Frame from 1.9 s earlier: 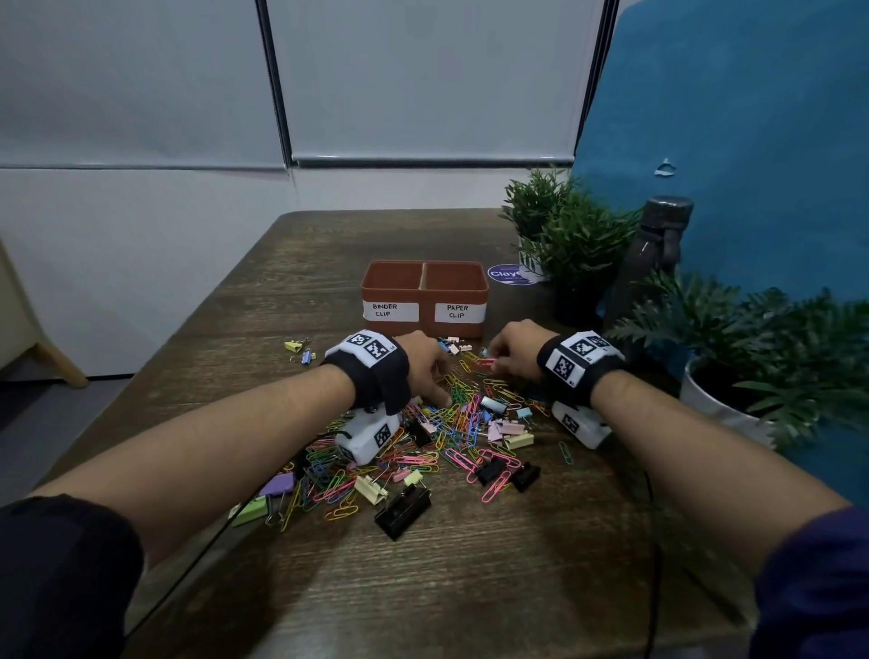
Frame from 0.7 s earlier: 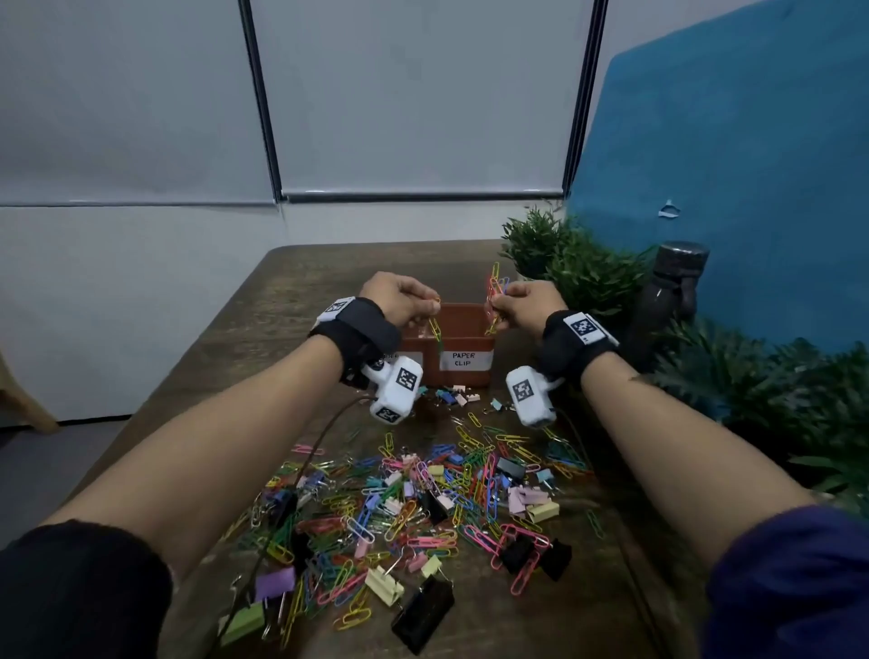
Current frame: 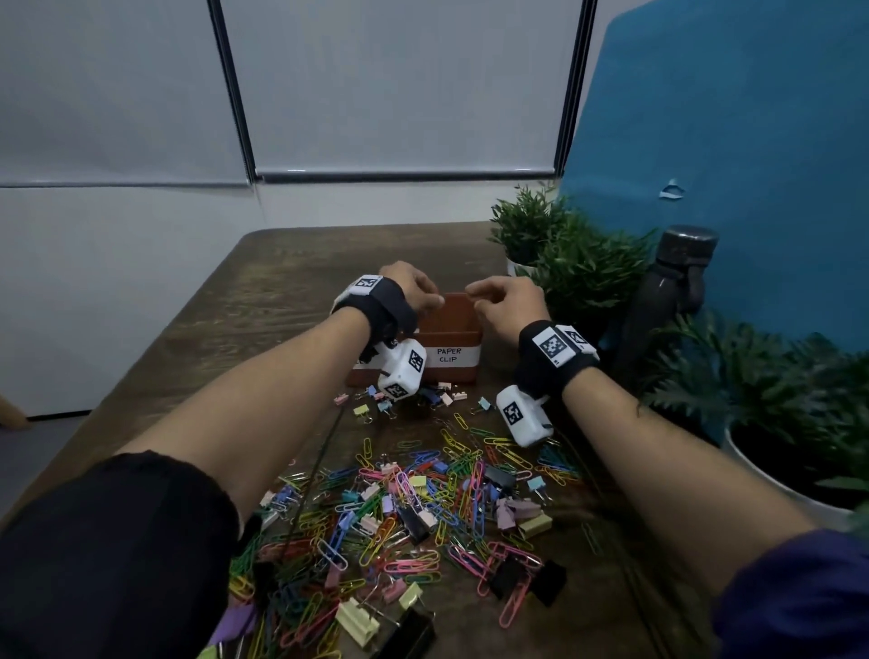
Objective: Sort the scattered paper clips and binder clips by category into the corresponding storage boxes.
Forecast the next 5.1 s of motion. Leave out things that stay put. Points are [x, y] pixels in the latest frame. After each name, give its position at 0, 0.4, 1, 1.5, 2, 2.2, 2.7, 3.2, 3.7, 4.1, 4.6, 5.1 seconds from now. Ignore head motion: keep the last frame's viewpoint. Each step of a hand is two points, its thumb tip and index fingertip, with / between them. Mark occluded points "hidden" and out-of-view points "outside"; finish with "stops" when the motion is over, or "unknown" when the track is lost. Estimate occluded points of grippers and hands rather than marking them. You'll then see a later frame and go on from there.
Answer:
bunch of yellow, orange and pink paper clips: hidden hidden hidden [467, 388] hidden hidden hidden hidden hidden hidden [498, 419] [517, 413]
left hand: [445, 299]/[439, 295] [465, 378]/[464, 368] [444, 468]/[460, 444] [420, 406]/[411, 394] [401, 399]/[383, 403] [393, 385]/[379, 388] [365, 396]/[350, 379] [475, 485]/[462, 457] [454, 473]/[456, 469] [472, 479]/[453, 465] [461, 464]/[457, 464] [435, 399]/[435, 406]
right hand: [480, 303]/[467, 295] [499, 422]/[489, 408] [486, 488]/[488, 470] [485, 405]/[495, 385] [469, 388]/[478, 383] [469, 383]/[475, 378] [484, 406]/[474, 400] [513, 451]/[476, 425] [503, 482]/[484, 437] [502, 461]/[493, 446] [504, 435]/[499, 425] [519, 402]/[502, 402]

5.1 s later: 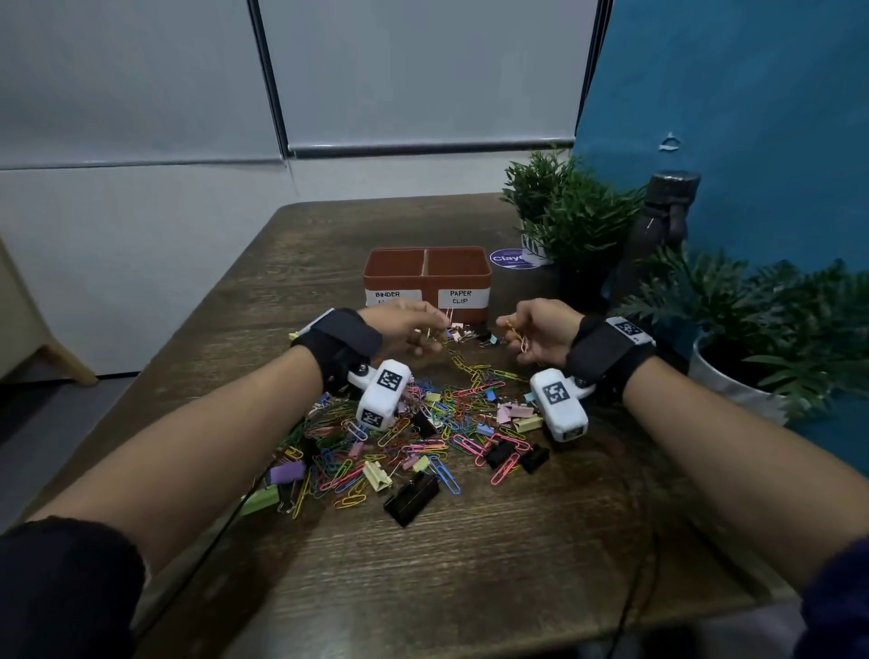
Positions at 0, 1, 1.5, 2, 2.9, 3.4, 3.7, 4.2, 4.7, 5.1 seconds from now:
small black binder clip: hidden hidden hidden hidden [471, 350] [463, 357] [457, 364] [466, 356] [476, 351] [477, 344]
bunch of yellow, orange and pink paper clips: [516, 337] hidden hidden hidden [451, 335] [447, 347] [440, 358] [451, 348] [464, 341] [474, 346]
small bunch of mixed paper clips: [432, 333] hidden hidden hidden hidden [379, 355] [366, 328] [381, 335] hidden hidden
left hand: [445, 323]/[445, 327] [375, 425]/[354, 412] [380, 419]/[372, 403] [389, 398]/[378, 398] [395, 398]/[381, 394] [374, 336]/[368, 346] [365, 323]/[366, 330] [392, 329]/[394, 325] [446, 320]/[427, 343] [477, 359]/[476, 327]
right hand: [518, 328]/[503, 327] [415, 433]/[407, 416] [420, 446]/[392, 408] [409, 409]/[416, 403] [454, 325]/[443, 342] [428, 327]/[433, 347] [425, 335]/[426, 352] [447, 328]/[442, 343] [460, 325]/[455, 336] [472, 335]/[464, 342]

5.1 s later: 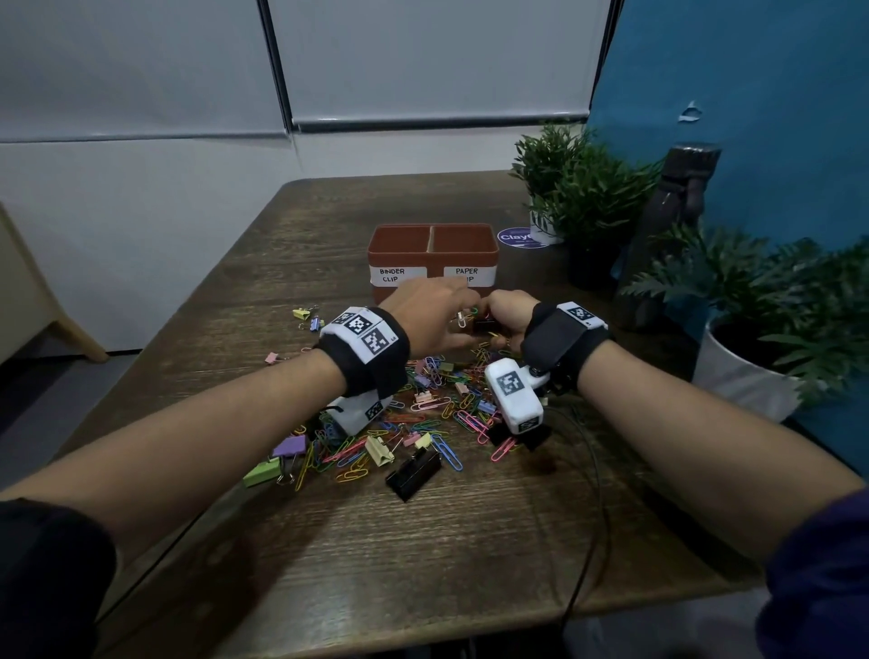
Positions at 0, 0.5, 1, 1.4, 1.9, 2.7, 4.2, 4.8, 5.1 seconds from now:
pale yellow binder clip: [379, 451] [379, 451] [379, 451] [379, 451] [379, 451] [379, 451] [408, 475] stops
small black binder clip: [482, 322] [478, 315] [390, 335] [401, 367] stops
bunch of yellow, orange and pink paper clips: [479, 324] [492, 330] [502, 296] [488, 218] hidden hidden hidden hidden hidden
left hand: [482, 337]/[481, 305] [472, 319]/[473, 301] [391, 353]/[375, 341] [396, 230]/[388, 267] [436, 200]/[445, 218] [420, 357]/[428, 357] [295, 451]/[314, 409] [285, 458]/[302, 417] [296, 468]/[315, 422]
right hand: [478, 313]/[469, 320] [480, 315]/[467, 320] [501, 286]/[496, 286] [485, 215]/[477, 220] [476, 194]/[475, 216] [469, 387]/[460, 374] [379, 472]/[364, 452] [345, 472]/[324, 443] [351, 440]/[343, 439]

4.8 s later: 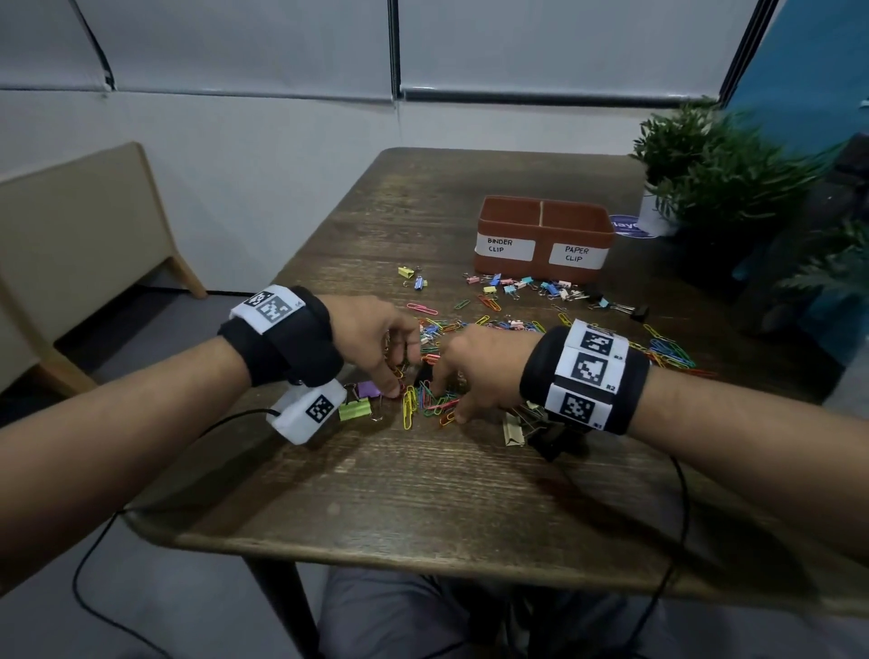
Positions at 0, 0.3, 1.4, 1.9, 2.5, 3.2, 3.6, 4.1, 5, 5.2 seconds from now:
large black binder clip: [554, 443] [554, 443] [554, 443] [554, 443] [554, 443] [554, 443] [560, 439] [577, 443] stops
small black binder clip: [505, 334] [505, 334] [505, 334] [505, 334] [505, 334] [505, 334] [505, 334] [505, 334] [411, 347] [414, 345]
medium black binder clip: [422, 372] [422, 372] [422, 372] [422, 372] [422, 372] [455, 371] [454, 359] [338, 372] hidden hidden
bunch of red and orange paper clips: hidden hidden [555, 260] [598, 186] hidden hidden hidden hidden hidden hidden
left hand: [400, 396]/[416, 362] [411, 406]/[431, 368] [471, 365]/[454, 365] [538, 187]/[531, 195] [577, 207]/[572, 210] [452, 381]/[466, 353] [451, 371]/[464, 353] [317, 378]/[350, 365] [408, 339]/[423, 324] [409, 357]/[428, 337]
right hand: [453, 419]/[432, 390] [461, 391]/[451, 390] [560, 272]/[560, 268] [593, 207]/[598, 204] [605, 220]/[598, 211] [501, 395]/[498, 380] [537, 447]/[525, 407] [507, 430]/[516, 396] [449, 373]/[436, 343] [451, 374]/[438, 348]

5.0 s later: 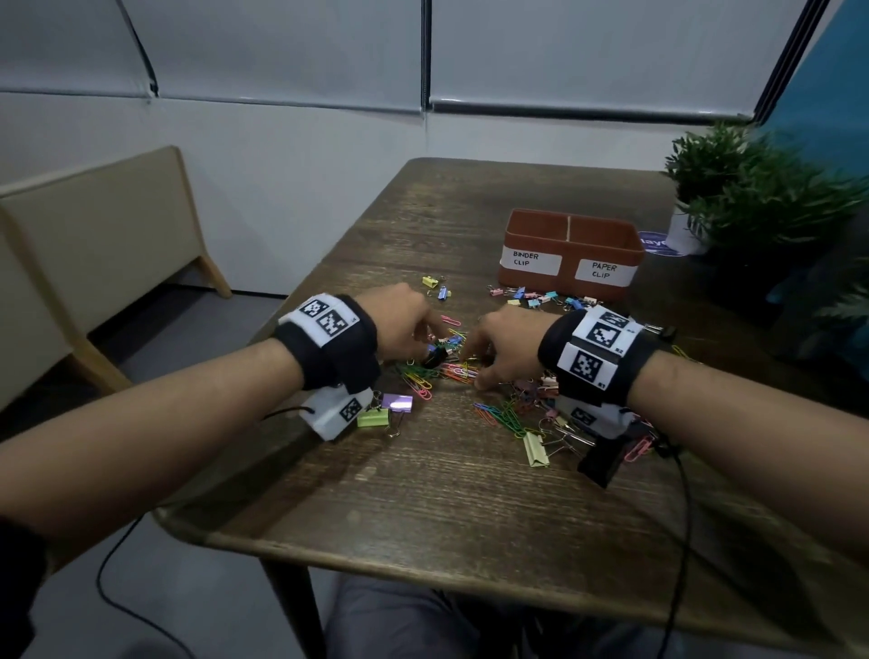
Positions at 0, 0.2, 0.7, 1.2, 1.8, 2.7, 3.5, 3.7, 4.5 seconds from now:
small black binder clip: [434, 357] [437, 356] hidden hidden hidden [364, 352] [364, 352] [364, 352] hidden
few pink and yellow paper clips: hidden hidden hidden hidden [485, 323] [632, 201] hidden hidden hidden
left hand: [432, 350]/[448, 335] [432, 367]/[452, 348] [380, 335]/[378, 326] [421, 389]/[437, 355] [427, 360]/[424, 349] [576, 193]/[566, 189] [600, 216]/[597, 211] [548, 283]/[548, 274] [438, 359]/[439, 344]
right hand: [472, 385]/[460, 355] [474, 387]/[462, 360] [470, 387]/[461, 344] [467, 385]/[460, 362] [483, 334]/[481, 322] [628, 214]/[634, 209] [616, 248]/[611, 231] [573, 310]/[565, 293] [517, 385]/[502, 363]

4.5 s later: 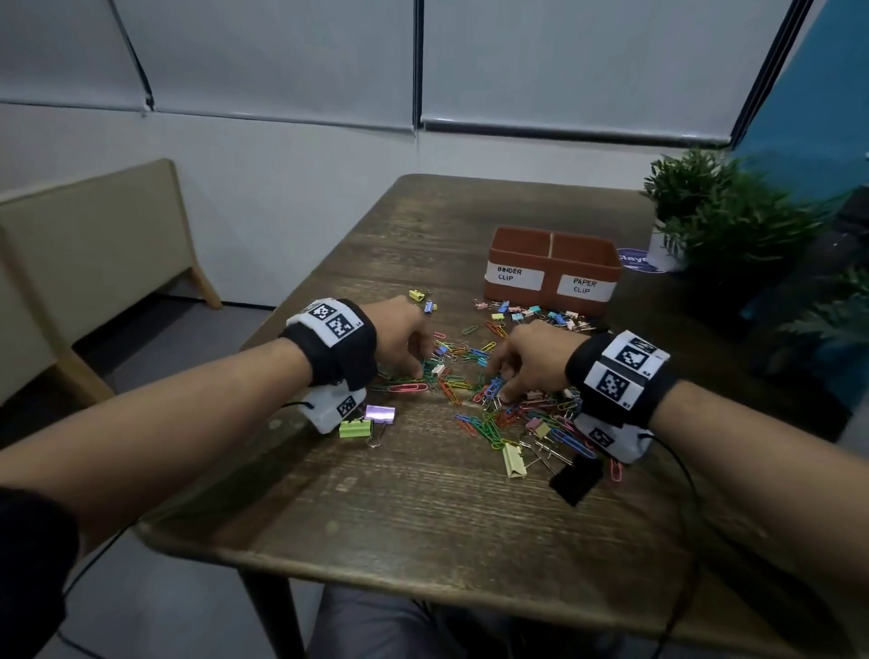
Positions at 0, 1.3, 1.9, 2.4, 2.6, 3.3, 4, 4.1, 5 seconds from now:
left hand: [422, 371]/[423, 356] [414, 386]/[415, 372] [400, 318]/[411, 336] [430, 322]/[415, 352] [444, 370]/[393, 360] [418, 358]/[414, 359] [560, 226]/[550, 229] [570, 235]/[559, 239] [543, 266]/[539, 267]
right hand: [498, 396]/[485, 375] [494, 415]/[470, 387] [495, 368]/[485, 372] [519, 331]/[517, 331] [514, 343]/[513, 343] [526, 324]/[525, 325] [587, 247]/[583, 242] [588, 252]/[586, 249] [572, 290]/[567, 277]

